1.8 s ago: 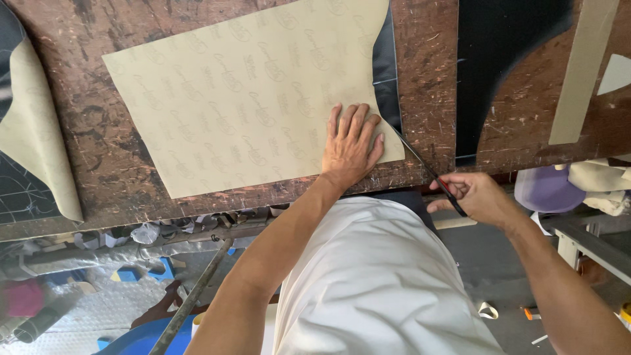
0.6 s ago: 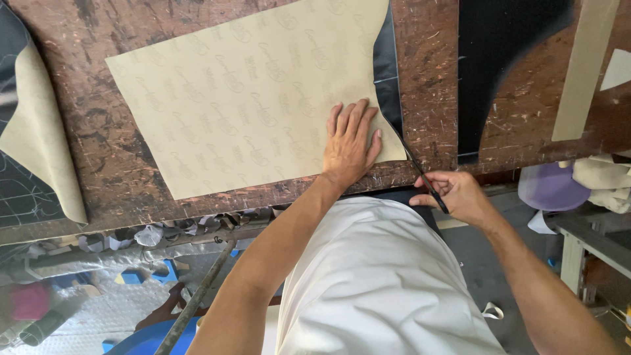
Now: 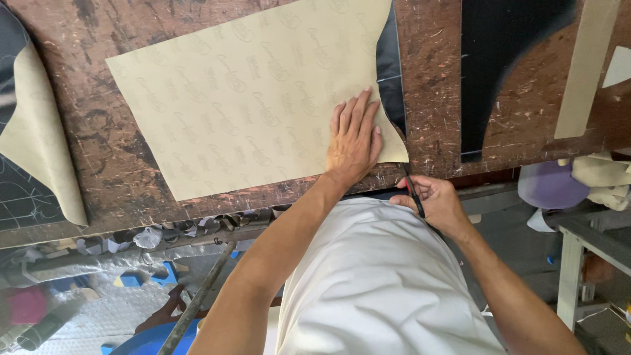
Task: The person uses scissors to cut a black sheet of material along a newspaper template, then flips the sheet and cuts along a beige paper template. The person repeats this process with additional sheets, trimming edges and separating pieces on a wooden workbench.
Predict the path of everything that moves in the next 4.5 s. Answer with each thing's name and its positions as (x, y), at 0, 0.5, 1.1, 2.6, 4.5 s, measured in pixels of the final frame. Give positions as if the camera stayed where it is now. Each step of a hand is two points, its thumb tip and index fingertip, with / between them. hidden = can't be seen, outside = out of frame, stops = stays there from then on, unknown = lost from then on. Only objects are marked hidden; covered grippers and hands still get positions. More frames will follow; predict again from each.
red and black handled scissors: (410, 183) (403, 183) (398, 180) (392, 176) (486, 121)
marked black sheet with beige backing: (263, 105) (263, 105) (263, 105) (263, 105) outside
left hand: (376, 130)/(374, 102) (369, 134)/(373, 100) (367, 133)/(371, 96) (366, 135)/(370, 95) outside
right hand: (394, 201)/(398, 191) (385, 198)/(391, 186) (378, 190)/(386, 180) (372, 181)/(380, 172) (345, 181)/(344, 152)

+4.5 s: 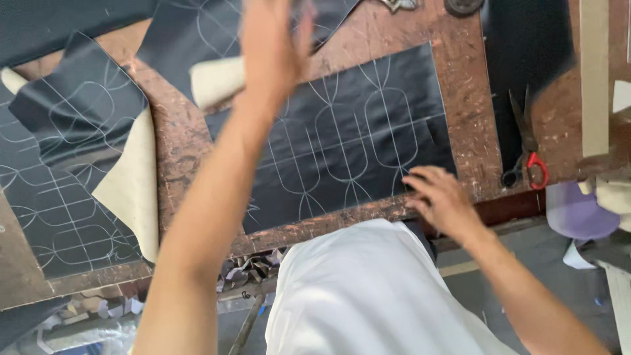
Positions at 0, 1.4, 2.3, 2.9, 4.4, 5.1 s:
marked black sheet with beige backing: (335, 143) (328, 175) (317, 167) stops
left hand: (307, 19)/outside (243, 229)/(241, 228) (223, 204)/(215, 204) (222, 204)/(211, 200) (220, 203)/(211, 199) (266, 172)/(255, 156)
right hand: (408, 203)/(406, 178) (400, 163)/(395, 164) (363, 137)/(376, 103) stops

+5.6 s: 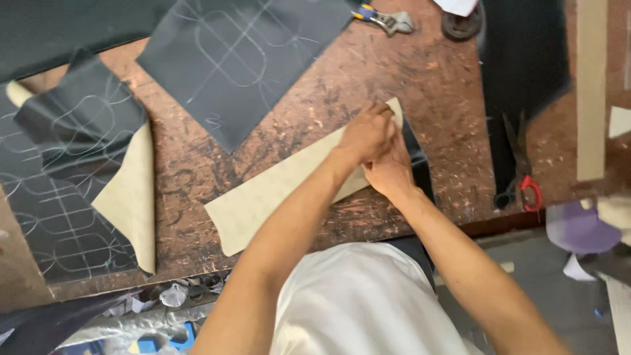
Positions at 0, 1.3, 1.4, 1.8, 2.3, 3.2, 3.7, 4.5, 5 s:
red and black handled scissors: (522, 168) (512, 176) (499, 182) (410, 221) (451, 209) (404, 216) stops
long curved black scrap: (523, 64) (516, 96) (509, 95) (482, 104) (483, 97) (517, 107) stops
left hand: (396, 122)/(395, 112) (405, 168)/(392, 118) stops
right hand: (364, 158)/(369, 130) (497, 217)/(526, 185) (470, 228)/(491, 197) (389, 254)/(401, 240) (419, 226)/(430, 221) (382, 242)/(393, 236) (384, 244)/(392, 240) stops

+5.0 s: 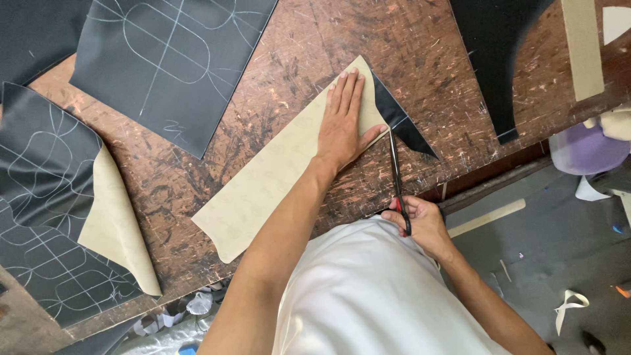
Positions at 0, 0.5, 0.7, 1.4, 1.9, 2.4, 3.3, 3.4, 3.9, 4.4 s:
red and black handled scissors: (398, 183) (407, 182) (423, 177) (423, 171) (420, 168) (415, 167) (410, 168) (408, 167) (401, 168) (390, 170)
left hand: (385, 128)/(359, 76) (385, 128)/(359, 76) (386, 128)/(360, 75) (387, 131)/(365, 81) (387, 131)/(369, 95) (387, 130)/(369, 93) (369, 110)/(369, 95) stops
right hand: (384, 215)/(389, 209) (401, 215)/(401, 208) (424, 208)/(422, 198) (425, 205)/(426, 194) (419, 199)/(419, 187) (412, 196)/(413, 185) (402, 194)/(404, 184) (399, 191)/(401, 183) (390, 192)/(394, 186) (376, 191)/(379, 184)

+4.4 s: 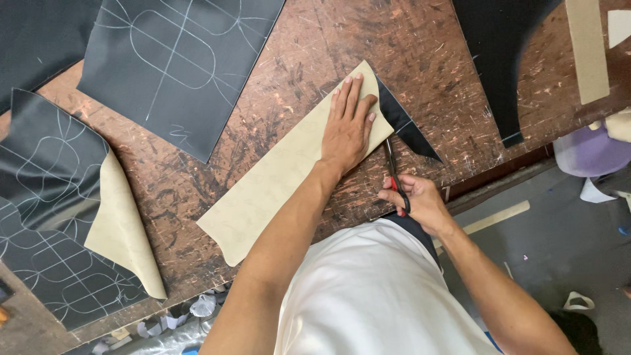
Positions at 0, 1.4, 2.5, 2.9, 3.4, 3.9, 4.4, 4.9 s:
red and black handled scissors: (394, 174) (387, 163) (397, 146) (398, 141) (402, 128) (405, 127) (431, 148) (468, 183)
small pointed black offcut: hidden hidden hidden hidden (403, 113) (403, 113) (438, 132) hidden
left hand: (372, 115)/(373, 99) (371, 115)/(371, 85) (372, 114)/(367, 83) (370, 115)/(366, 82) (372, 114)/(367, 82) (371, 114)/(366, 82) (372, 114)/(366, 81) (277, 83)/(254, 56)
right hand: (381, 195)/(383, 188) (371, 181)/(376, 177) (381, 170)/(388, 164) (386, 166)/(392, 162) (391, 160)/(398, 155) (395, 157)/(402, 149) (408, 168)/(415, 168) (445, 199)/(462, 187)

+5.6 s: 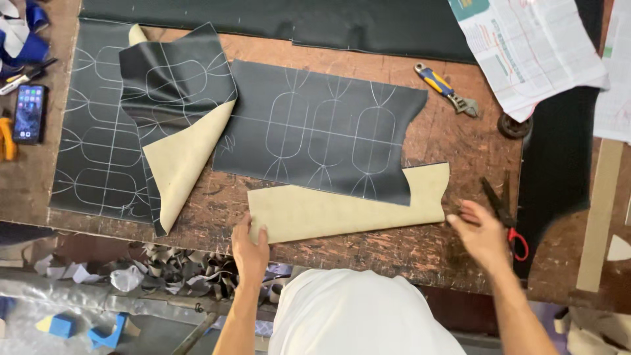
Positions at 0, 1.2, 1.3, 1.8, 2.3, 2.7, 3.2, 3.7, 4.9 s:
marked black sheet with beige backing: (317, 131) (317, 131) (317, 131) (351, 111) (365, 141) (371, 140) (363, 195) (361, 190) hidden
marked black sheet with beige backing: (347, 212) (315, 149) (319, 147) (350, 178) (362, 206) (361, 204) (361, 199) (362, 195) hidden
left hand: (263, 229)/(249, 215) (210, 141)/(213, 136) (222, 138)/(210, 134) (263, 196)/(250, 184) (279, 206)/(264, 197) (274, 201)/(265, 199) (272, 198)/(268, 198) (272, 193)/(264, 195) (332, 182)/(338, 173)
right hand: (451, 219)/(465, 201) (411, 174)/(415, 160) (407, 174)/(417, 158) (428, 207)/(435, 197) (445, 222)/(458, 210) (442, 211)/(453, 203) (447, 190)/(453, 190) (440, 187)/(450, 186) outside

